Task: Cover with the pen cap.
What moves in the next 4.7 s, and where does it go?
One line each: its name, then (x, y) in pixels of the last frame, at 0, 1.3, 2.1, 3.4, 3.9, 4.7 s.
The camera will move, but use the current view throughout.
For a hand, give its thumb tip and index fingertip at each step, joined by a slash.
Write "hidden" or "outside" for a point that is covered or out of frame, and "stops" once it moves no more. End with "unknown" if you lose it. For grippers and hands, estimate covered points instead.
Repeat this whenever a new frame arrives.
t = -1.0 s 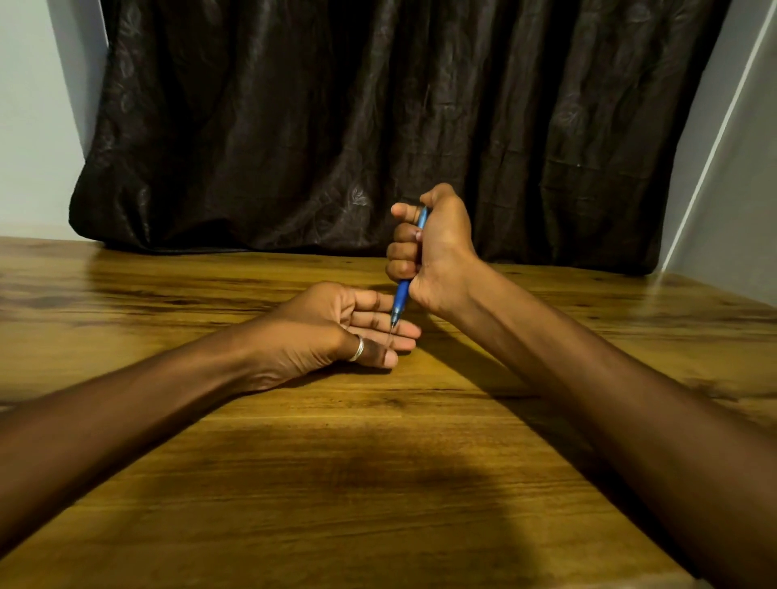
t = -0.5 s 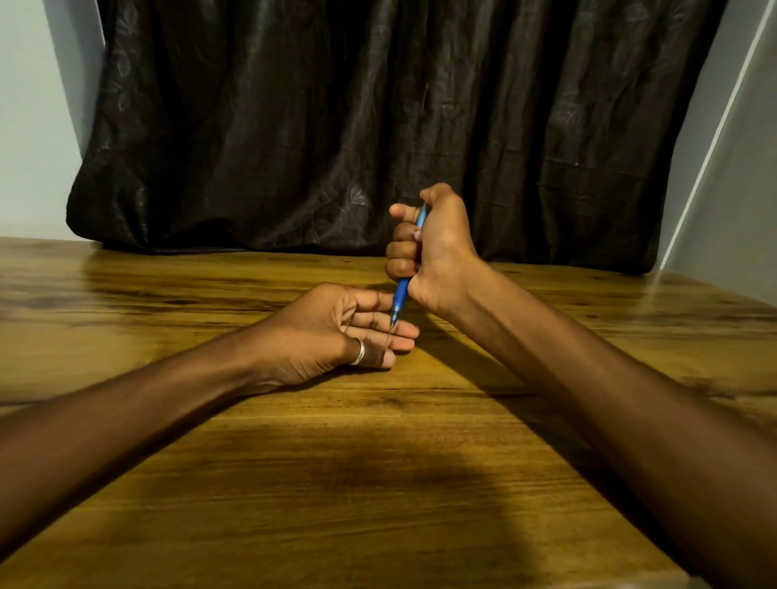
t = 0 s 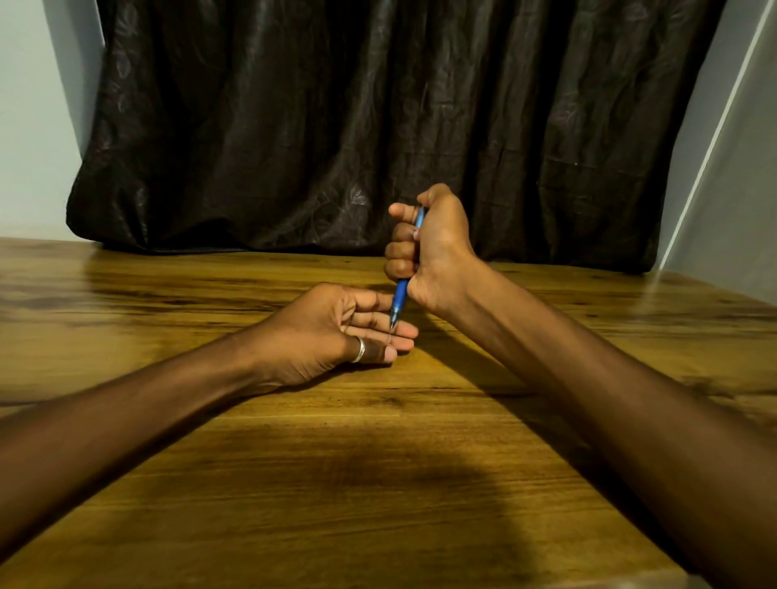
blue pen: (407, 268) (374, 252) (365, 253) (401, 332) stops
teal pen cap: hidden (369, 316) (353, 317) (368, 331) (373, 332) (374, 326)
left hand: (383, 358)/(403, 305) (365, 278)/(376, 283) (353, 259)/(360, 282) (371, 314)/(367, 320) (362, 314)/(372, 317) (375, 299)/(365, 317)
right hand: (419, 203)/(396, 214) (378, 207)/(356, 225) (360, 238)/(362, 241) (386, 302)/(392, 310) (381, 314)/(393, 319) (377, 276)/(408, 309)

